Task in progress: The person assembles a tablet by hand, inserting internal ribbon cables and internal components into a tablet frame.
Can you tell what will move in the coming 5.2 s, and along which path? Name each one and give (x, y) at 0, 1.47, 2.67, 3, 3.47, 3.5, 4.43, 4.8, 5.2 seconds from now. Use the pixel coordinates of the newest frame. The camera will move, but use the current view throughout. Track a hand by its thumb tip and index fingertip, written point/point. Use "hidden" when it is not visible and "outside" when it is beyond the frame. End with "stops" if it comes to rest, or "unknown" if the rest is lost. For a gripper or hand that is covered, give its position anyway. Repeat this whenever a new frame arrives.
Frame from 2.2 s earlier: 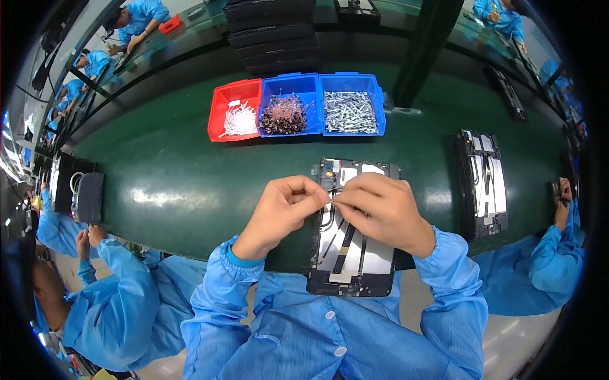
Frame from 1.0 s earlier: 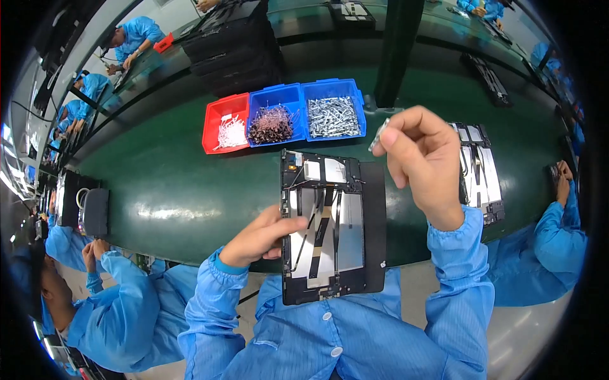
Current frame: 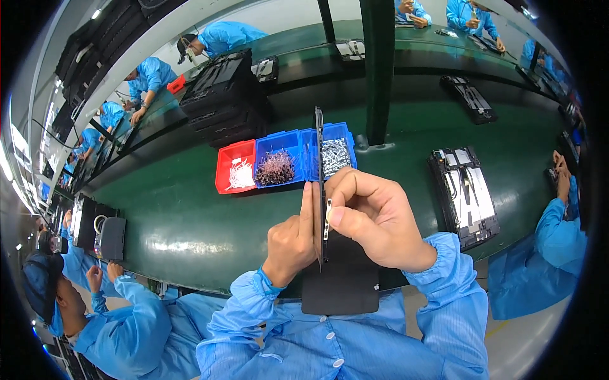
open tablet frame with ribbon cables: (321, 185) (321, 189) (362, 250) (343, 254) (359, 243) (367, 240) (479, 194) (470, 193) (470, 193)
black foam pad: (341, 285) (341, 285) (322, 250) hidden hidden hidden hidden hidden hidden
small silver button strip: hidden hidden hidden hidden hidden hidden hidden (331, 202) (339, 228)
left hand: (322, 227)/(316, 223) (317, 226)/(318, 225) (336, 254)/(333, 242) (314, 262)/(305, 234) (321, 257)/(313, 229) (325, 251)/(320, 224) (323, 164)/(322, 160) (328, 197)/(329, 197) (333, 226)/(335, 224)
right hand: (333, 218)/(337, 217) (334, 218)/(337, 220) (401, 246)/(400, 223) (381, 257)/(386, 237) (396, 254)/(404, 231) (406, 249)/(414, 227) (499, 188)/(496, 180) (481, 194)/(484, 185) (346, 235)/(346, 228)

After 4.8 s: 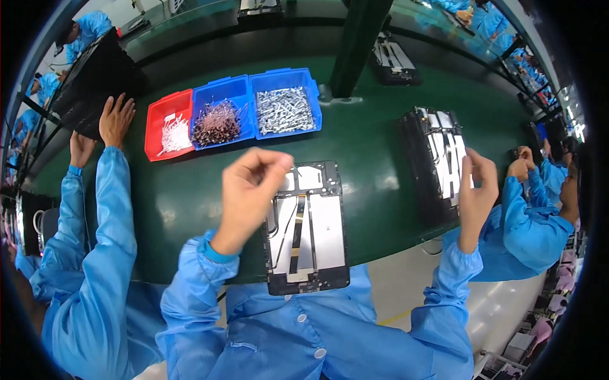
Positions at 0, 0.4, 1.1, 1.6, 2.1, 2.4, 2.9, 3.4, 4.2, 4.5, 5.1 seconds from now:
open tablet frame with ribbon cables: (305, 230) (305, 230) (305, 230) (302, 228) (263, 216) (261, 191) (256, 189) (256, 188) (257, 189) (258, 189) (242, 182)
small silver button strip: (290, 166) (302, 198) (314, 203) (319, 208) (335, 196) (284, 239) (275, 243) (275, 242) (278, 241) (280, 243) hidden
left hand: (287, 161)/(286, 160) (294, 197)/(296, 194) (171, 135)/(172, 133) (267, 241)/(254, 214) (269, 237)/(268, 220) (267, 223)/(256, 206) (281, 227)/(263, 218) (280, 227)/(264, 220) (271, 218)/(240, 187) (271, 217)/(239, 187) (259, 221)/(249, 203)
right hand: (458, 165)/(462, 156) (310, 207)/(310, 198) (317, 208)/(318, 205) (320, 205)/(322, 206) (337, 195)/(338, 193) (292, 237)/(294, 231) (278, 245)/(285, 239) (279, 246)/(285, 241) (280, 238)/(286, 236) (281, 226)/(282, 220) (333, 223)/(337, 168)

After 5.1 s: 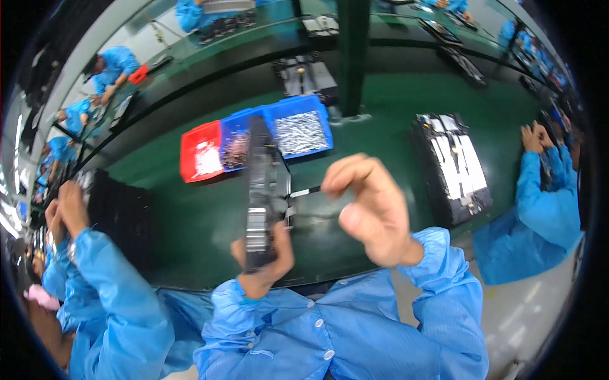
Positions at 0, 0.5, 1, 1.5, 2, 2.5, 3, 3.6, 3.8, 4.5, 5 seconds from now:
open tablet frame with ribbon cables: (265, 195) (448, 172) (460, 161) stops
tablet frame on thick black foam: (306, 78) (306, 78) (306, 78) (263, 80) (251, 54) (326, 202) (348, 209) (348, 210) (348, 210) (323, 229) (323, 230)
small ribbon cable with pink tab: hidden hidden hidden hidden hidden hidden hidden (226, 164) (212, 163) (212, 164) (209, 174)
left hand: (281, 228)/(271, 212) (326, 229)/(322, 204) (289, 220)/(287, 208) (289, 217)/(285, 219) (278, 212)/(274, 214) (223, 167)/(219, 157) (223, 166)/(222, 160) (223, 166)/(221, 163) (214, 165)/(213, 164) (212, 165)/(210, 166) (209, 176)/(206, 176)
right hand: (334, 219)/(335, 175) (475, 183)/(470, 167) (485, 169)/(490, 156) (258, 93)/(291, 66) (250, 71)/(275, 70) (360, 276)/(389, 180) (356, 261)/(390, 202) (353, 260)/(389, 203) (349, 261)/(388, 203) (337, 258)/(372, 205) (344, 202)/(369, 162)

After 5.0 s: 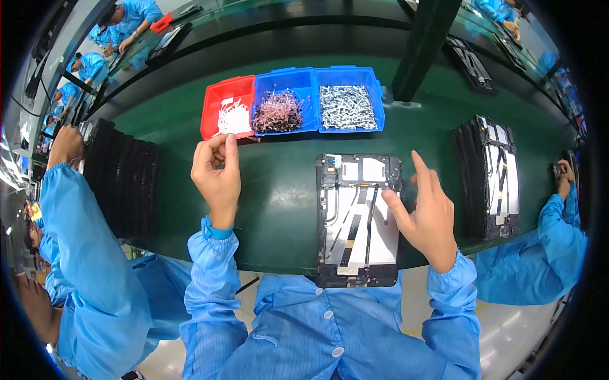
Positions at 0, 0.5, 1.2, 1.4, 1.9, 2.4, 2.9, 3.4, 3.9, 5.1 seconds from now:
tablet frame on thick black foam: (358, 220) (357, 221) (359, 239) stops
small ribbon cable with pink tab: (233, 136) (333, 209) (336, 219) (335, 220) (332, 207) (326, 209) (326, 208) (325, 209) (330, 207) hidden
left hand: (233, 138)/(230, 137) (330, 214)/(328, 208) (331, 223)/(330, 215) (322, 223)/(325, 215) (314, 211)/(313, 198) (319, 208)/(315, 207) (319, 208)/(317, 207) (318, 211)/(315, 209) (325, 207)/(318, 202) (328, 196)/(332, 200)
right hand: (387, 194)/(419, 156) (376, 175)/(383, 156) (343, 234)/(342, 214) (345, 230)/(346, 220) (339, 217)/(344, 212) (337, 218)/(338, 211) (335, 218)/(342, 214) (335, 217)/(343, 214) (346, 213)/(353, 211) (353, 195)/(344, 187)

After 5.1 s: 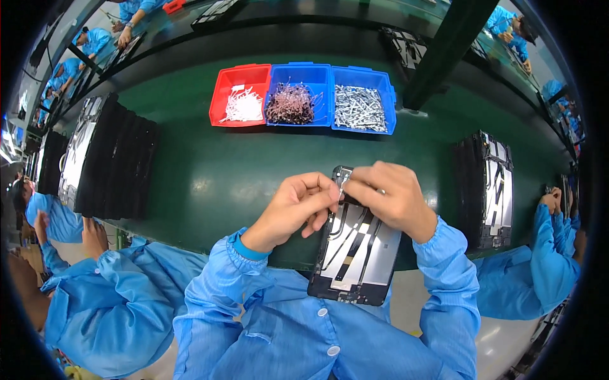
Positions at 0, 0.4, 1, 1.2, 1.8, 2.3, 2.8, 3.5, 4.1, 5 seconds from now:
tablet frame on thick black foam: (358, 239) (358, 239) (358, 239) (358, 239) (358, 236) (325, 167) (323, 167) (330, 174) (332, 176) (355, 173)
small silver button strip: hidden (344, 192) (341, 201) (379, 191) (389, 223) (417, 216) (366, 222) (368, 229) (369, 232) hidden
left hand: (337, 192)/(339, 197) (342, 197)/(340, 196) (336, 189)/(336, 196) (270, 130)/(273, 132) (342, 240)/(331, 218) (334, 218)/(328, 207) (328, 210)/(324, 192) (326, 212)/(322, 184) (329, 212)/(327, 208) (336, 214)/(331, 197)
right hand: (360, 194)/(353, 184) (351, 193)/(351, 188) (351, 210)/(353, 203) (375, 195)/(380, 192) (386, 227)/(390, 227) (422, 217)/(422, 213) (368, 225)/(372, 222) (373, 229)/(378, 231) (374, 228)/(377, 228) (431, 226)/(440, 183)

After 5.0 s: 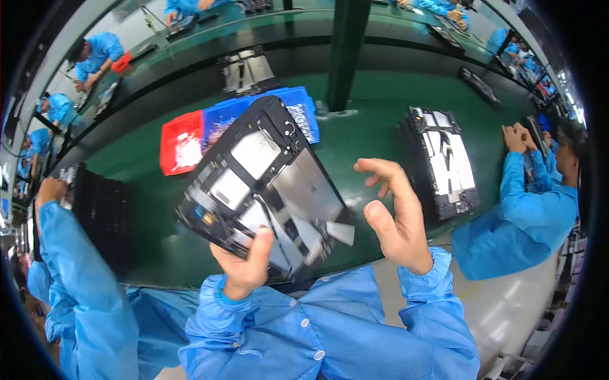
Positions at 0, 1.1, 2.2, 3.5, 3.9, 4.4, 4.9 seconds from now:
tablet frame on thick black foam: (264, 188) (430, 144) hidden hidden hidden hidden hidden
tablet frame on thick black foam: (247, 72) (247, 72) (206, 78) (320, 236) stops
small ribbon cable with pink tab: hidden hidden (212, 158) (303, 226) (288, 220) (280, 226) (281, 223)
left hand: (266, 227)/(261, 214) (226, 168)/(217, 155) (208, 166)/(210, 156) (301, 235)/(303, 223) (287, 229)/(288, 215) (276, 232)/(279, 219) (277, 230)/(276, 211)
right hand: (356, 216)/(360, 173) (424, 162)/(424, 144) (219, 72)/(220, 69) (340, 193)/(353, 170) (346, 186)/(360, 162) (287, 234)/(287, 227) (294, 232)/(294, 223)

